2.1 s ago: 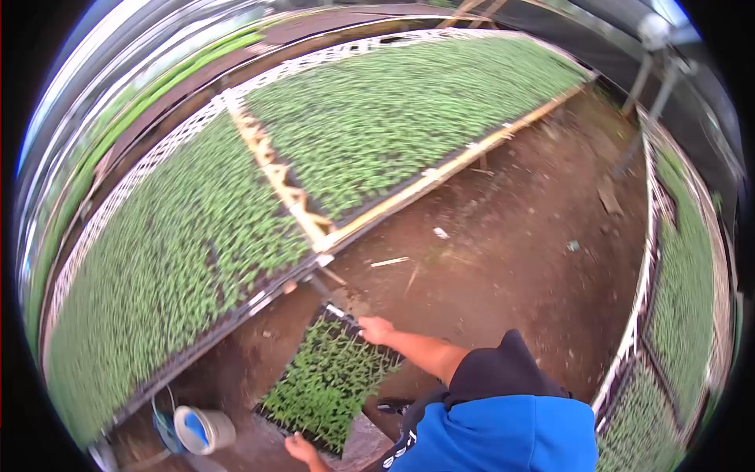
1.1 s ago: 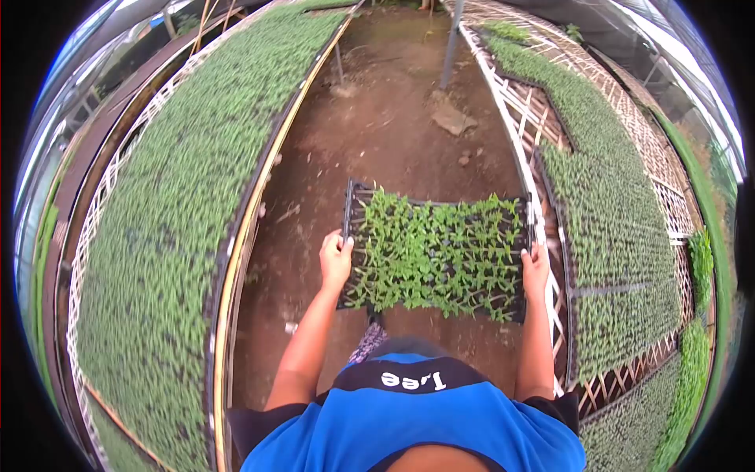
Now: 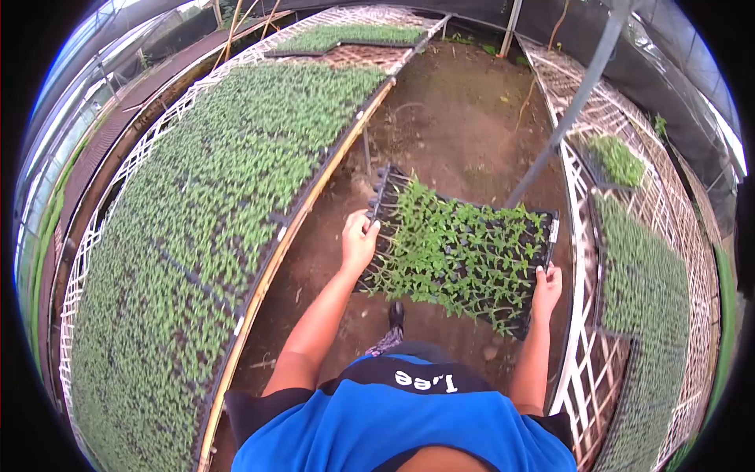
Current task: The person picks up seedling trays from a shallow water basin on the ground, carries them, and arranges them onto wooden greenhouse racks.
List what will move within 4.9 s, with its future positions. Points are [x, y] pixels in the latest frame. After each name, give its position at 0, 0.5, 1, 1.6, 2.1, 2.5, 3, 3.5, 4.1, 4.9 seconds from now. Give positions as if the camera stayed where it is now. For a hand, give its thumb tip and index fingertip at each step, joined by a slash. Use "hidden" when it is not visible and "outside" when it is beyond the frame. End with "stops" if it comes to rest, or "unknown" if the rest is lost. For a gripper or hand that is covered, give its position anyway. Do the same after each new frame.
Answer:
black seedling tray: [458, 253] [488, 116] [449, 50] [383, 44] [375, 52] [374, 49] [379, 45] stops
left hand: [376, 225]/[365, 231] [443, 96]/[437, 97] [409, 36]/[404, 37] [342, 35]/[338, 36] [331, 49]/[330, 50] [332, 45]/[330, 44] [348, 32]/[347, 30] [412, 71]/[406, 69] [466, 123]/[464, 124] [489, 154]/[489, 157]
right hand: [540, 270]/[544, 279] [539, 131]/[543, 135] [487, 54]/[491, 56] [419, 44]/[422, 44] [414, 51]/[416, 51] [409, 51]/[410, 52] [411, 53]/[412, 57] [398, 61]/[396, 66] [370, 100]/[370, 105] [379, 99]/[382, 104]

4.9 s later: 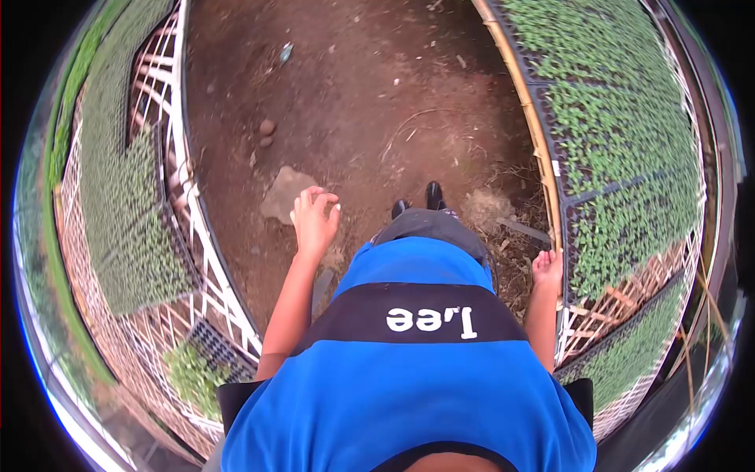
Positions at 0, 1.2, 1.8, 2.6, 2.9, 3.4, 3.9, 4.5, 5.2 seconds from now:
black seedling tray: [613, 240] [613, 240] [613, 240] [613, 240] [613, 240] [607, 240] [651, 258] [688, 234] [689, 65]
left hand: [336, 209]/[333, 202] [384, 239]/[379, 238] [465, 254]/[463, 253] [497, 283]/[497, 277] [394, 156]/[390, 150] [323, 223]/[314, 229] [348, 194]/[344, 199] [339, 197]/[332, 205] [359, 44]/[358, 50]
right hand: [559, 247]/[551, 247] [494, 274]/[502, 275] [486, 349]/[487, 355] [444, 401]/[439, 401] [562, 308]/[560, 304] [572, 252]/[566, 248] [661, 276]/[657, 284] [732, 279]/[724, 287] unknown

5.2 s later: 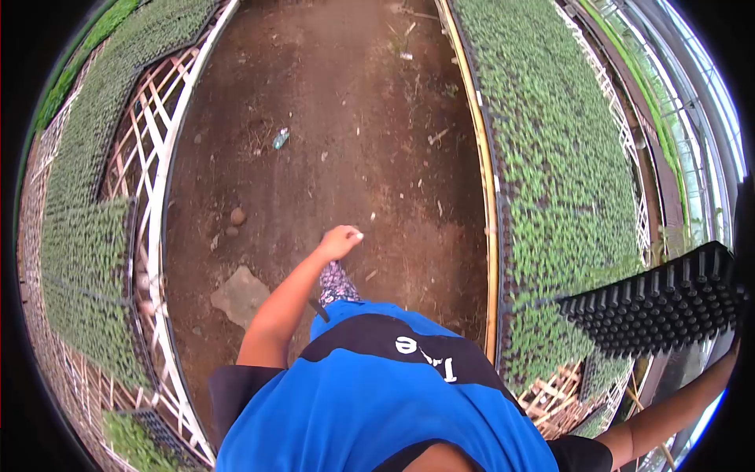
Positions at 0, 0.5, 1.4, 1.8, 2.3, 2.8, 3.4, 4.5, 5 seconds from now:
black seedling tray: [655, 301] outside outside outside outside outside outside outside outside
left hand: [362, 237]/[358, 237] [353, 29]/[372, 29] outside outside outside outside outside outside outside

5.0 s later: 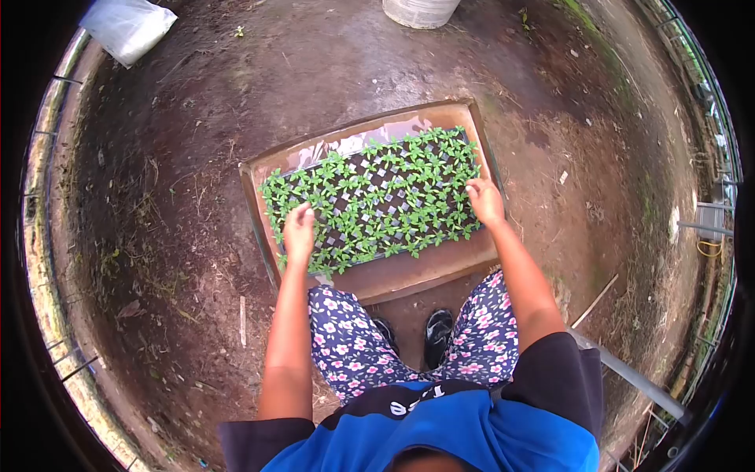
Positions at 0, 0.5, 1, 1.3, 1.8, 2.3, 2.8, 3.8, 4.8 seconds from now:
black seedling tray: [375, 202] [375, 202] [375, 202] [375, 202] [375, 202] [373, 205] [372, 202] [579, 168] hidden
left hand: [310, 212]/[308, 206] [330, 229]/[326, 224] [332, 228]/[328, 222] [335, 228]/[331, 222] [302, 214]/[294, 215] [261, 231]/[272, 238] [286, 227]/[279, 231] [314, 56]/[266, 60] unknown
right hand: [471, 188]/[471, 184] [465, 189]/[465, 183] [465, 190]/[466, 185] [458, 188]/[458, 183] [484, 173]/[487, 167] [486, 188]/[479, 182] [465, 176]/[474, 176] [667, 250]/[665, 255] unknown

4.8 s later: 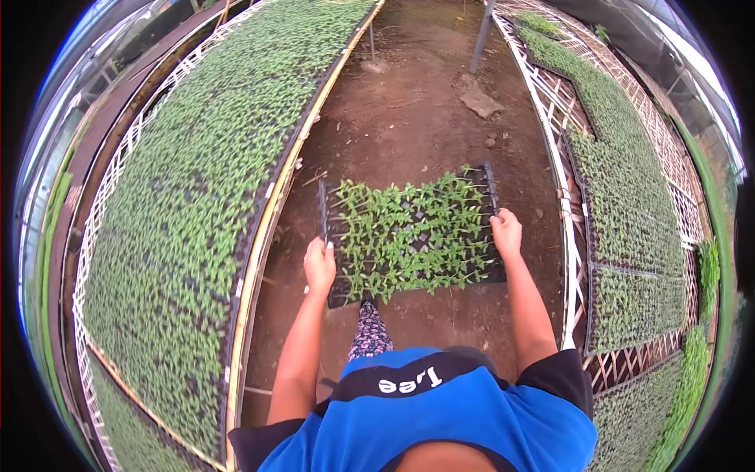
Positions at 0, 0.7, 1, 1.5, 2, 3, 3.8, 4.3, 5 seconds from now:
black seedling tray: [410, 236] [441, 71] [435, 35] [438, 1] outside outside outside outside outside
left hand: [329, 245]/[324, 251] [395, 59]/[391, 60] [398, 27]/[394, 28] outside outside outside outside outside outside
right hand: [495, 218]/[500, 221] [495, 80]/[497, 80] [477, 38]/[478, 39] [471, 2]/[472, 2] outside outside outside outside outside

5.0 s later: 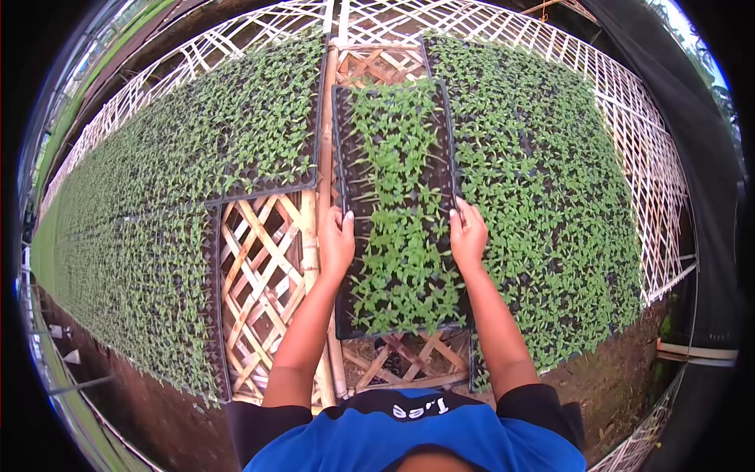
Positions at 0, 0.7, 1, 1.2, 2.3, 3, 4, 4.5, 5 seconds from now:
black seedling tray: [399, 212] [386, 95] [387, 101] [393, 98] stops
left hand: [350, 215]/[341, 221] [346, 76]/[338, 83] [341, 96]/[335, 98] [341, 99]/[338, 90] outside outside outside outside [265, 469]/[269, 469]
right hand: [455, 214]/[459, 201] [427, 79]/[431, 75] [435, 96]/[440, 92] [449, 101]/[452, 89] outside outside outside outside [241, 369]/[243, 362]

